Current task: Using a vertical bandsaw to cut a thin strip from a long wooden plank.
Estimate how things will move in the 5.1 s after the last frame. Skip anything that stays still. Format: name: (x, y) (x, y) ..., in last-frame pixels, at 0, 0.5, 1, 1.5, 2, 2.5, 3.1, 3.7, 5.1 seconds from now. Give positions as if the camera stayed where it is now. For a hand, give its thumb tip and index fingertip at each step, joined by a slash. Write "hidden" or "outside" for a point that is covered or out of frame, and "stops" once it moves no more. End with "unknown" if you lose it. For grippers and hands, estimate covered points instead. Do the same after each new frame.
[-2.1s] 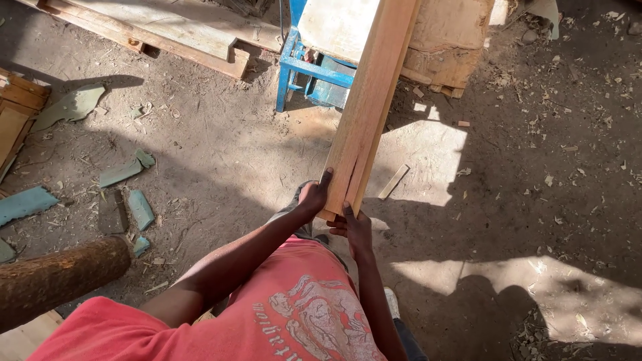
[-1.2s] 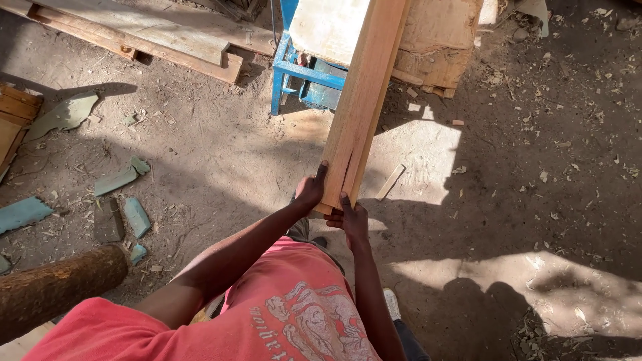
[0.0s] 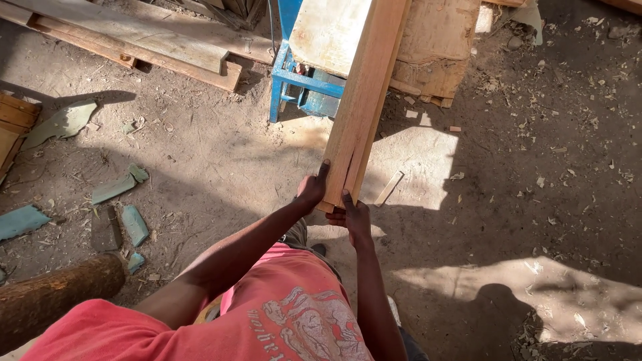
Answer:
long wooden plank: (364, 101) (365, 96) (365, 92) (366, 88) (365, 84) (365, 80) (367, 79) (366, 76) (369, 72)
left hand: (331, 161)/(327, 187) (332, 155)/(328, 183) (334, 151)/(329, 179) (335, 144)/(331, 173) (336, 138)/(332, 168) (338, 132)/(332, 161) (338, 127)/(334, 157) (341, 126)/(336, 156) (342, 114)/(338, 146)
right hand: (344, 189)/(339, 200) (344, 182)/(341, 196) (345, 177)/(342, 191) (346, 170)/(342, 186) (347, 165)/(344, 181) (348, 159)/(344, 175) (350, 153)/(346, 168) (357, 149)/(350, 167) (361, 162)/(365, 162)

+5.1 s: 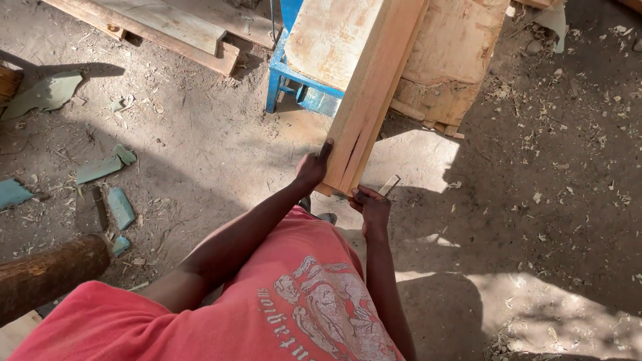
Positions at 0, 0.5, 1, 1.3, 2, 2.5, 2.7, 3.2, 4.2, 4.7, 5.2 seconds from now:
long wooden plank: (370, 94) (374, 83) (376, 74) (378, 67) (382, 59) (385, 53) (386, 51) (387, 48) (388, 43) stops
left hand: (335, 141)/(329, 168) (335, 135)/(330, 165) (340, 127)/(332, 158) (343, 122)/(335, 153) (345, 112)/(335, 142) (349, 106)/(338, 138) (349, 105)/(340, 136) (349, 99)/(341, 131) (352, 92)/(345, 123) (354, 91)/(342, 118) (355, 116)/(359, 93)
right hand: (352, 189)/(356, 188) (355, 184)/(359, 181) (358, 178)/(361, 175) (360, 173)/(363, 170) (362, 165)/(367, 163) (365, 159)/(369, 157) (366, 156)/(370, 155) (369, 148)/(372, 148) (372, 141)/(376, 141) stops

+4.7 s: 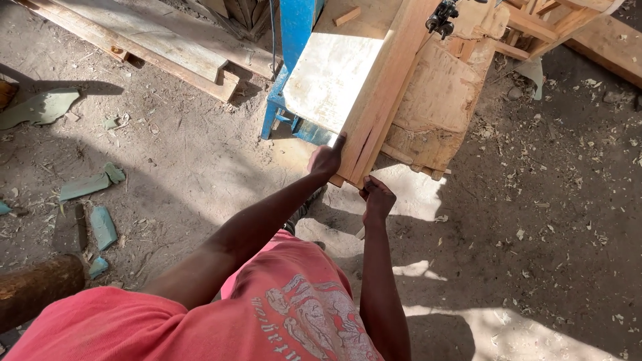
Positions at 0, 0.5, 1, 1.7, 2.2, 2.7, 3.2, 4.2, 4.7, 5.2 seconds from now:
long wooden plank: (383, 91) (384, 92) (384, 89) (385, 87) (384, 83) (386, 81) (388, 78) (389, 78) (389, 76) (391, 73)
left hand: (350, 134)/(337, 156) (350, 157)/(354, 137) (349, 156)/(357, 135) (351, 147)/(358, 128) (350, 142)/(356, 127) (352, 138)/(357, 125) (355, 137)/(361, 118) (358, 129)/(365, 110) (360, 125)/(366, 105) (361, 121)/(367, 102)
right hand: (366, 177)/(369, 177) (367, 176)/(371, 176) (367, 174)/(371, 172) (368, 169)/(373, 165) (367, 165)/(373, 162) (369, 162)/(374, 160) (370, 166)/(376, 161) (373, 157)/(379, 152) (376, 155)/(382, 149) (375, 154)/(382, 146)

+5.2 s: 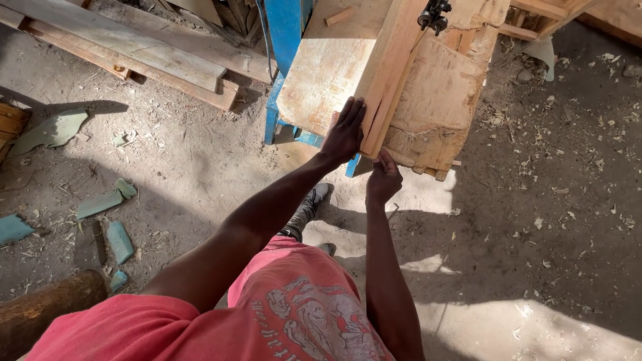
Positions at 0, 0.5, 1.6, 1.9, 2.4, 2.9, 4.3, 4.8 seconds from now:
long wooden plank: (386, 76) (386, 74) (387, 75) (387, 76) (388, 76) (390, 72) (391, 71) (395, 62)
left hand: (359, 127)/(364, 107) (361, 123)/(365, 103) (361, 115)/(366, 95) (362, 113)/(366, 93) (363, 112)/(368, 90) (366, 110)/(370, 87) (366, 102)/(373, 76) (369, 97)/(373, 75)
right hand: (376, 159)/(382, 151) (378, 158)/(385, 147) (374, 152)/(384, 139) (375, 151)/(385, 138) (375, 148)/(386, 134) (377, 145)/(387, 131) (379, 138)/(390, 128) (375, 137)/(391, 121)

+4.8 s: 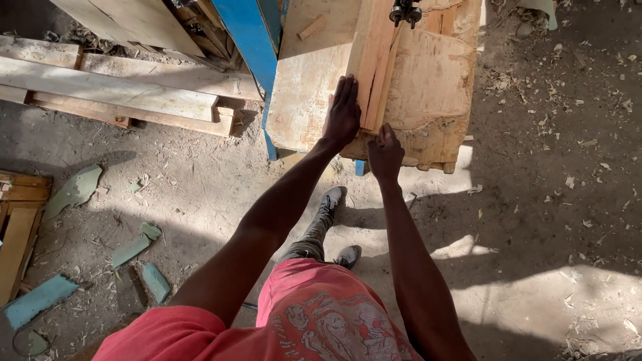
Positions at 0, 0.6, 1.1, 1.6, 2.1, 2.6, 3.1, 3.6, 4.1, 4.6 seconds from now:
long wooden plank: (373, 64) (376, 52) (375, 52) (374, 53) (373, 52) (373, 50) (374, 48) (373, 46) (375, 42) (377, 47)
left hand: (355, 104)/(355, 82) (354, 102)/(353, 91) (356, 99)/(352, 89) (355, 93)/(351, 81) (355, 92)/(351, 75) (357, 88)/(352, 67) (354, 83)/(351, 69) (357, 80)/(353, 52) (357, 75)/(356, 48) (358, 70)/(357, 43)
right hand: (369, 145)/(383, 125) (370, 144)/(385, 124) (371, 138)/(385, 119) (372, 136)/(386, 113) (369, 139)/(384, 115) (377, 136)/(391, 112) (377, 134)/(395, 111) (380, 127)/(397, 106) (380, 123)/(398, 100) (379, 121)/(401, 95)

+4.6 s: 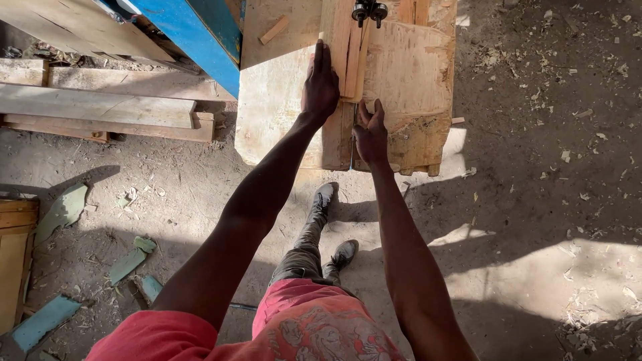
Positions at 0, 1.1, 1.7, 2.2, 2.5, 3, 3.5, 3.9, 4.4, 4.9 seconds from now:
long wooden plank: (345, 48) (344, 48) (345, 42) (345, 38) (345, 34) (345, 31) (345, 29) (345, 27) (348, 23) (348, 21)
left hand: (329, 73)/(324, 45) (329, 58)/(322, 31) (329, 50)/(320, 22) (330, 45)/(321, 17) (330, 41)/(320, 15) (330, 39)/(317, 11) (330, 35)/(320, 9) (331, 31)/(320, 7) (332, 28)/(320, 2) (332, 25)/outside
right hand: (355, 129)/(376, 99) (386, 185)/(412, 158) (409, 209)/(435, 188) (411, 213)/(439, 192) (411, 214)/(439, 193) (412, 212)/(439, 192) (412, 214)/(439, 194) (412, 211)/(437, 192) (410, 214)/(434, 195) (408, 213)/(431, 193)

